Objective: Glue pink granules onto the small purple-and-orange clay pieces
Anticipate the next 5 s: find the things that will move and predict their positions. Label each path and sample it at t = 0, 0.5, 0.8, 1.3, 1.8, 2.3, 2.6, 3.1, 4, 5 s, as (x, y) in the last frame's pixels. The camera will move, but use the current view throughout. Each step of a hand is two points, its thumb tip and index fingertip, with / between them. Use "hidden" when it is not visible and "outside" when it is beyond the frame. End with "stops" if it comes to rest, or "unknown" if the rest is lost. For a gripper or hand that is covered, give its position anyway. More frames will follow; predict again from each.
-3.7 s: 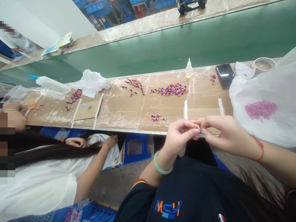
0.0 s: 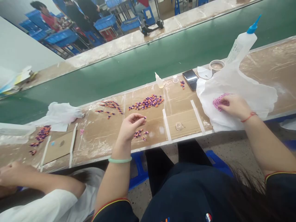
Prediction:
purple-and-orange clay piece: (145, 118) (158, 132) (162, 133) (168, 135) (204, 125) (198, 131) (198, 131) (172, 133) (166, 135) (174, 136)
pink granule: hidden hidden hidden (226, 105) (204, 122) (201, 126) (199, 128) (185, 126) (170, 132) (175, 135)
left hand: (146, 119)/(142, 119) (159, 132)/(155, 133) (163, 132)/(159, 134) (168, 134)/(166, 135) (205, 123)/(204, 124) (200, 125)/(197, 131) (199, 130)/(195, 134) (172, 133)/(171, 130) (166, 137)/(167, 135) (175, 140)/(172, 137)
right hand: (219, 105)/(220, 105) (221, 102)/(221, 103) (224, 102)/(225, 102) (228, 99)/(231, 102) (204, 120)/(206, 122) (205, 123)/(201, 125) (200, 128)/(202, 133) (184, 125)/(189, 128) (174, 128)/(182, 129) (179, 134)/(182, 139)

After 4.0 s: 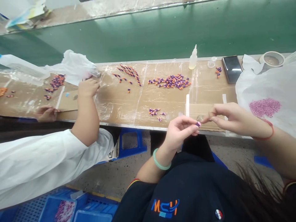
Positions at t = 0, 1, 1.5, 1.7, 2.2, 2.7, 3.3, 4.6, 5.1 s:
purple-and-orange clay piece: (198, 124) (218, 129) (219, 132) (219, 131) (219, 132) (217, 133) (225, 141) (206, 130) hidden
pink granule: (202, 122) (220, 129) (220, 131) (220, 130) (220, 131) (218, 132) hidden (206, 129) hidden
left hand: (200, 127)/(196, 125) (220, 135)/(218, 131) (220, 137)/(219, 132) (221, 136)/(220, 133) (220, 136)/(220, 133) (218, 134)/(211, 132) (223, 142)/(218, 139) (206, 132)/(200, 128) (152, 106)/(152, 105)
right hand: (209, 120)/(218, 123) (226, 130)/(227, 137) (224, 132)/(222, 138) (223, 133)/(221, 137) (224, 132)/(220, 138) (230, 128)/(221, 131) (229, 140)/(234, 146) (237, 120)/(236, 125) unknown

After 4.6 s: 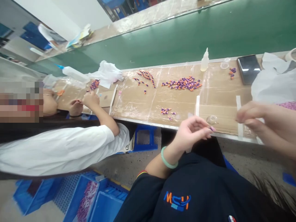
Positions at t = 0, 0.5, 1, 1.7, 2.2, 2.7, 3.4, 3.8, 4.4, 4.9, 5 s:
purple-and-orange clay piece: hidden hidden hidden (181, 99) (206, 125) (261, 132) (250, 134) (251, 137) (203, 127) stops
pink granule: hidden hidden hidden hidden outside (260, 132) (262, 130) (252, 135) hidden hidden hidden
left hand: (212, 130)/(207, 128) (164, 106)/(164, 104) (171, 89)/(172, 90) (181, 101)/(177, 101) (208, 125)/(201, 125) (276, 137)/(255, 138) (255, 134)/(246, 136) (250, 136)/(249, 142) (205, 128)/(202, 128) stops

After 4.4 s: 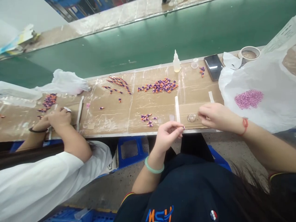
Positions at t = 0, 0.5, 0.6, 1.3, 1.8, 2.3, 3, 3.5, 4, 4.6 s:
purple-and-orange clay piece: (184, 128) (184, 129) (184, 129) (192, 125) (193, 125) (194, 126) (195, 125) hidden hidden hidden
left hand: (185, 129)/(184, 129) (186, 131)/(184, 129) (186, 131)/(184, 129) (194, 131)/(190, 126) (195, 130)/(191, 127) (195, 129)/(192, 127) (198, 128)/(195, 126) (153, 110)/(153, 110) (147, 91)/(149, 91) (156, 103)/(151, 102)
right hand: (201, 117)/(206, 121) (191, 118)/(197, 119) (191, 118)/(197, 119) (196, 123)/(200, 129) (198, 126)/(199, 131) (196, 126)/(196, 133) (210, 123)/(206, 123) unknown

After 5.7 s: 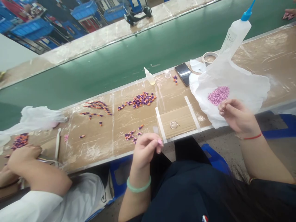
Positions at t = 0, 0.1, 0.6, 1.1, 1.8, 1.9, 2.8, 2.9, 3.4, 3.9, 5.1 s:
purple-and-orange clay piece: (160, 142) (172, 142) (196, 126) (193, 127) (185, 131) (180, 131) (163, 135) (162, 135) (167, 137) (168, 136) (137, 130)
pink granule: (221, 109) (216, 113) (196, 123) (193, 124) (184, 127) (181, 126) (171, 132) (170, 133) (163, 137) (164, 137) hidden
left hand: (159, 141)/(160, 143) (170, 141)/(170, 141) (199, 125)/(198, 127) (197, 124)/(192, 129) (187, 129)/(183, 132) (179, 128)/(178, 130) (161, 138)/(161, 137) (159, 138)/(160, 137) (162, 143)/(161, 140) (163, 142)/(163, 139) (149, 135)/(150, 135)
right hand: (223, 106)/(226, 105) (219, 109)/(221, 110) (196, 124)/(198, 124) (194, 125)/(192, 124) (184, 128)/(188, 131) (181, 128)/(186, 131) (171, 125)/(177, 126) (168, 128)/(173, 129) (162, 138)/(174, 139) (168, 138)/(174, 141) (179, 124)/(177, 122)

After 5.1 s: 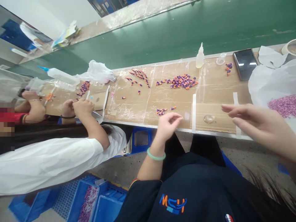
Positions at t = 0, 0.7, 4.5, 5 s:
small bunch of purple-and-orange clay pieces: (162, 112) (173, 113) (204, 40) (204, 40)
left hand: (183, 118)/(182, 119) (183, 115)/(178, 106) (174, 88)/(171, 86) (171, 93)/(169, 92)
right hand: (231, 120)/(226, 118) (200, 137)/(198, 141) (278, 113)/(278, 114) unknown

